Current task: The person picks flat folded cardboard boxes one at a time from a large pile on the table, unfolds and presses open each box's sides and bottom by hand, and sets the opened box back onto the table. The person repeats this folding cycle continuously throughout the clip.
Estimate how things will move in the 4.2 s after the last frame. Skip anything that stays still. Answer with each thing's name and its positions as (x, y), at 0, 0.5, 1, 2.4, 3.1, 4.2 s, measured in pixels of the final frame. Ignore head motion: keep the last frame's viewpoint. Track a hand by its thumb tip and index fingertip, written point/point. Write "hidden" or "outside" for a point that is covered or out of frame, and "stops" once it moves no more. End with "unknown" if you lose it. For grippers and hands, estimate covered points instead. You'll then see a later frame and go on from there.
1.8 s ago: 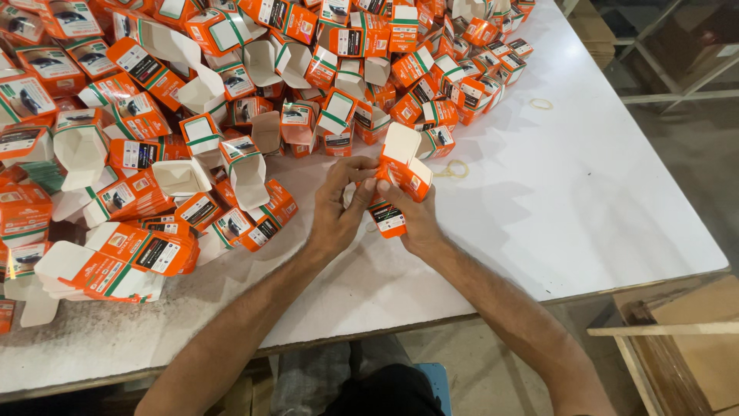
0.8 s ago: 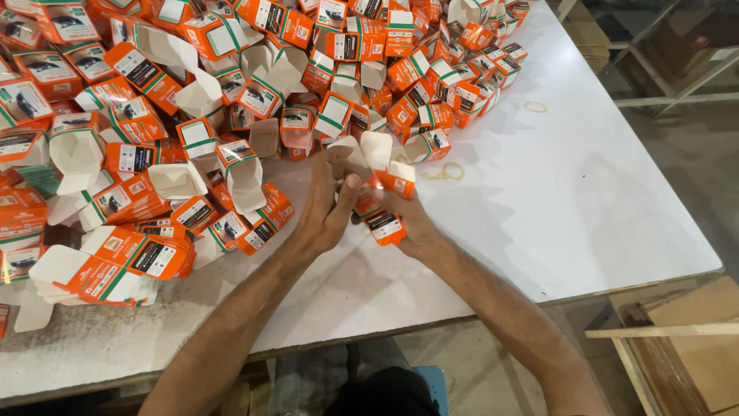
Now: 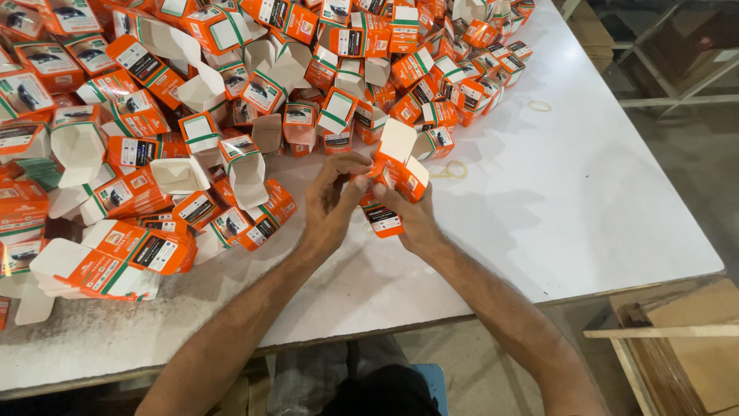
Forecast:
orange cardboard box: (379, 206) (384, 206) (231, 44) (231, 67) stops
orange cardboard box: (402, 168) (404, 168) (388, 178) (376, 201) (374, 179) hidden
left hand: (367, 173)/(369, 162) (368, 176)/(373, 172) (357, 169)/(345, 131) (367, 174)/(366, 165) (365, 171)/(347, 169) (213, 219)/(203, 213)
right hand: (375, 182)/(373, 150) (379, 173)/(376, 150) (378, 175)/(359, 155) (375, 176)/(372, 141) (349, 202)/(392, 129) (348, 207)/(361, 151)

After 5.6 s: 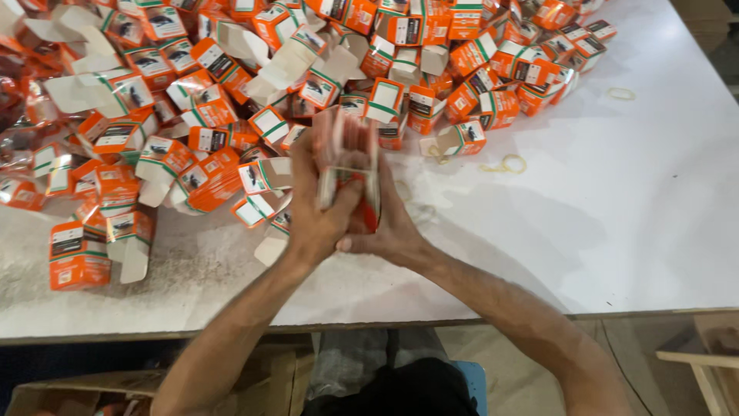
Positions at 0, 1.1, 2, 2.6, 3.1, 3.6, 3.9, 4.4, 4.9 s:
stack of flat orange boxes: (349, 173) (405, 151) (440, 150) (323, 96) (435, 178) (443, 153) (434, 150) (429, 160) (455, 148)
small stack of flat orange boxes: hidden (448, 152) (511, 132) (515, 164) (535, 172) stops
left hand: (354, 172)/(319, 125) (411, 167)/(420, 142) (419, 179)/(426, 150) (332, 119)/(299, 95) (411, 193)/(422, 181) (417, 222)/(442, 172) (413, 195)/(426, 185) (396, 162)/(392, 157) (400, 149)/(402, 165)
right hand: (337, 241)/(371, 136) (421, 160)/(431, 118) (486, 114)/(487, 103) (479, 184)/(534, 140) (477, 142)/(406, 134) (417, 178)/(416, 140) (413, 162)/(409, 155) (424, 171)/(400, 156) (416, 187)/(426, 140)

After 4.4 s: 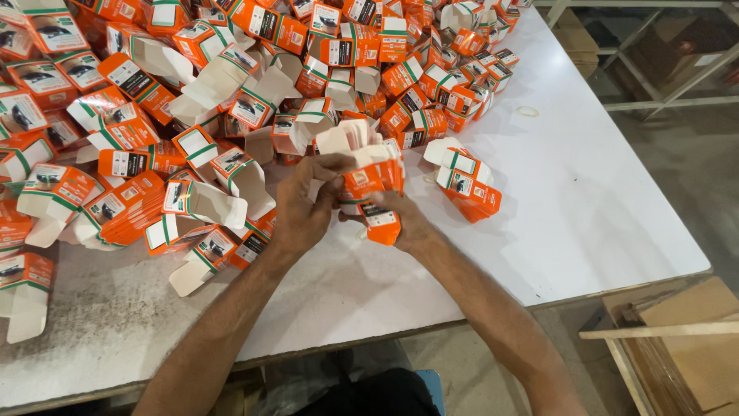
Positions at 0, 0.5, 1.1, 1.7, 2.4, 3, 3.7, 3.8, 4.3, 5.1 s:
stack of flat orange boxes: (369, 176) (394, 162) (391, 164) (400, 161) (392, 158) (387, 169) (399, 158) (401, 158) (375, 180) (398, 161)
orange cardboard box: hidden (360, 192) (362, 201) (303, 134) (132, 170) stops
orange cardboard box: hidden hidden hidden hidden (376, 197) (355, 193) (377, 205) (371, 194) hidden hidden
left hand: (338, 178)/(333, 174) (341, 166)/(344, 182) (339, 173)/(338, 164) (292, 148)/(277, 141) (344, 179)/(336, 170) (337, 172)/(335, 162) (353, 186)/(356, 177) (359, 186)/(350, 180) (356, 183)/(340, 145) (353, 182)/(345, 173)
right hand: (366, 186)/(341, 172) (360, 203)/(366, 157) (370, 194)/(359, 168) (365, 201)/(374, 158) (390, 174)/(356, 163) (352, 218)/(374, 163) (383, 187)/(376, 159) (370, 196)/(377, 161) (372, 217)/(355, 175) (367, 204)/(372, 161)

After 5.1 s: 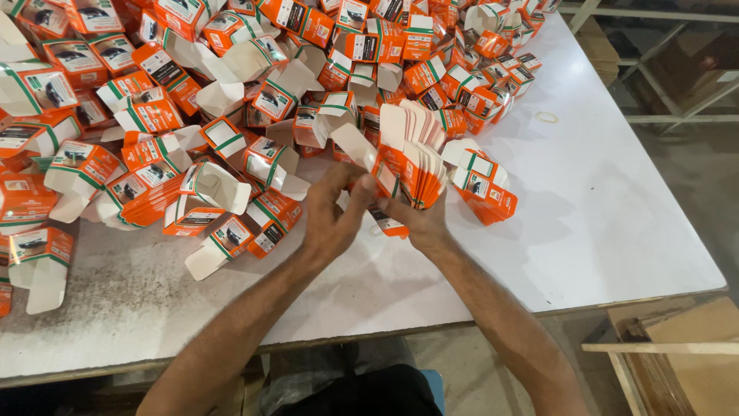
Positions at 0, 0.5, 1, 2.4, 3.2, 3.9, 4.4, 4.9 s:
stack of flat orange boxes: (413, 159) (412, 155) (414, 155) (405, 164) (409, 156) (413, 162) (386, 181) (402, 163)
orange cardboard box: (379, 185) (385, 198) (390, 198) (187, 73) stops
orange cardboard box: hidden hidden hidden (368, 185) (385, 200) (371, 178) (107, 42) (107, 42)
left hand: (368, 179)/(360, 169) (359, 172)/(368, 162) (368, 184)/(371, 177) (353, 161)/(361, 174) (361, 182)/(363, 170) (358, 169)/(348, 162) (372, 181)/(364, 160) (365, 178)/(361, 144)
right hand: (380, 201)/(388, 158) (387, 193)/(386, 161) (392, 188)/(390, 159) (367, 212)/(385, 160) (394, 194)/(385, 160) (370, 205)/(394, 156) (378, 219)/(360, 180) (383, 202)/(378, 163)

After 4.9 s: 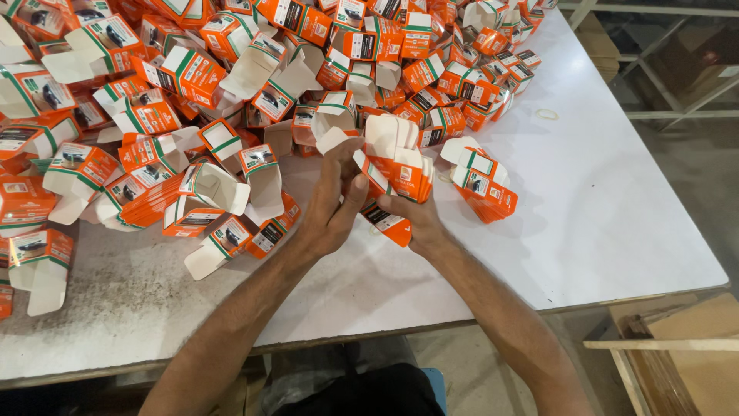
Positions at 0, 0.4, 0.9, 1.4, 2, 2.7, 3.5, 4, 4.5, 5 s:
stack of flat orange boxes: (402, 162) (404, 177) (402, 168) (405, 173) (383, 184) (404, 174) (414, 165) (414, 164) (392, 183) (411, 160)
orange cardboard box: (379, 196) (366, 187) (374, 199) (373, 186) (128, 23) stops
orange cardboard box: hidden hidden hidden hidden hidden (365, 185) (383, 198) (297, 93) (176, 17) (176, 17)
left hand: (364, 176)/(361, 143) (348, 159)/(339, 139) (347, 164)/(347, 163) (355, 176)/(348, 170) (365, 184)/(358, 181) (343, 152)/(355, 168) (353, 177)/(364, 166) (306, 141)/(298, 126) (365, 190)/(360, 183) (358, 180)/(359, 175)
right hand: (383, 200)/(378, 162) (362, 216)/(386, 165) (383, 202)/(371, 176) (362, 211)/(385, 172) (375, 201)/(358, 183) (363, 212)/(387, 166) (391, 191)/(383, 167) (383, 192)/(385, 164) (384, 194)/(365, 176) (378, 198)/(383, 163)

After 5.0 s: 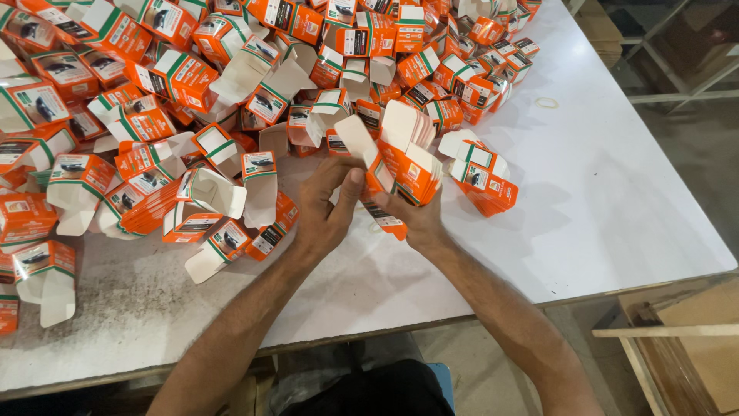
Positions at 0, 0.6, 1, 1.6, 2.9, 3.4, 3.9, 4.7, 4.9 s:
stack of flat orange boxes: (410, 156) (407, 155) (410, 154) (391, 176) (409, 156) (413, 154) (412, 158) (407, 160) (404, 162)
orange cardboard box: (375, 183) (382, 198) (386, 199) hidden hidden hidden hidden hidden hidden
orange cardboard box: hidden hidden hidden hidden (381, 196) (388, 197) (188, 7) hidden hidden
left hand: (357, 178)/(358, 173) (358, 174)/(355, 165) (370, 185)/(364, 180) (371, 181)/(361, 146) (359, 175)/(357, 164) (372, 189)/(366, 175) (337, 163)/(318, 120) (368, 184)/(358, 153) (365, 168)/(361, 179)
right hand: (378, 195)/(383, 160) (388, 190)/(377, 163) (390, 185)/(384, 159) (375, 207)/(365, 170) (389, 189)/(383, 161) (393, 185)/(387, 158) (388, 189)/(380, 161) (379, 193)/(379, 169) (368, 201)/(378, 162)

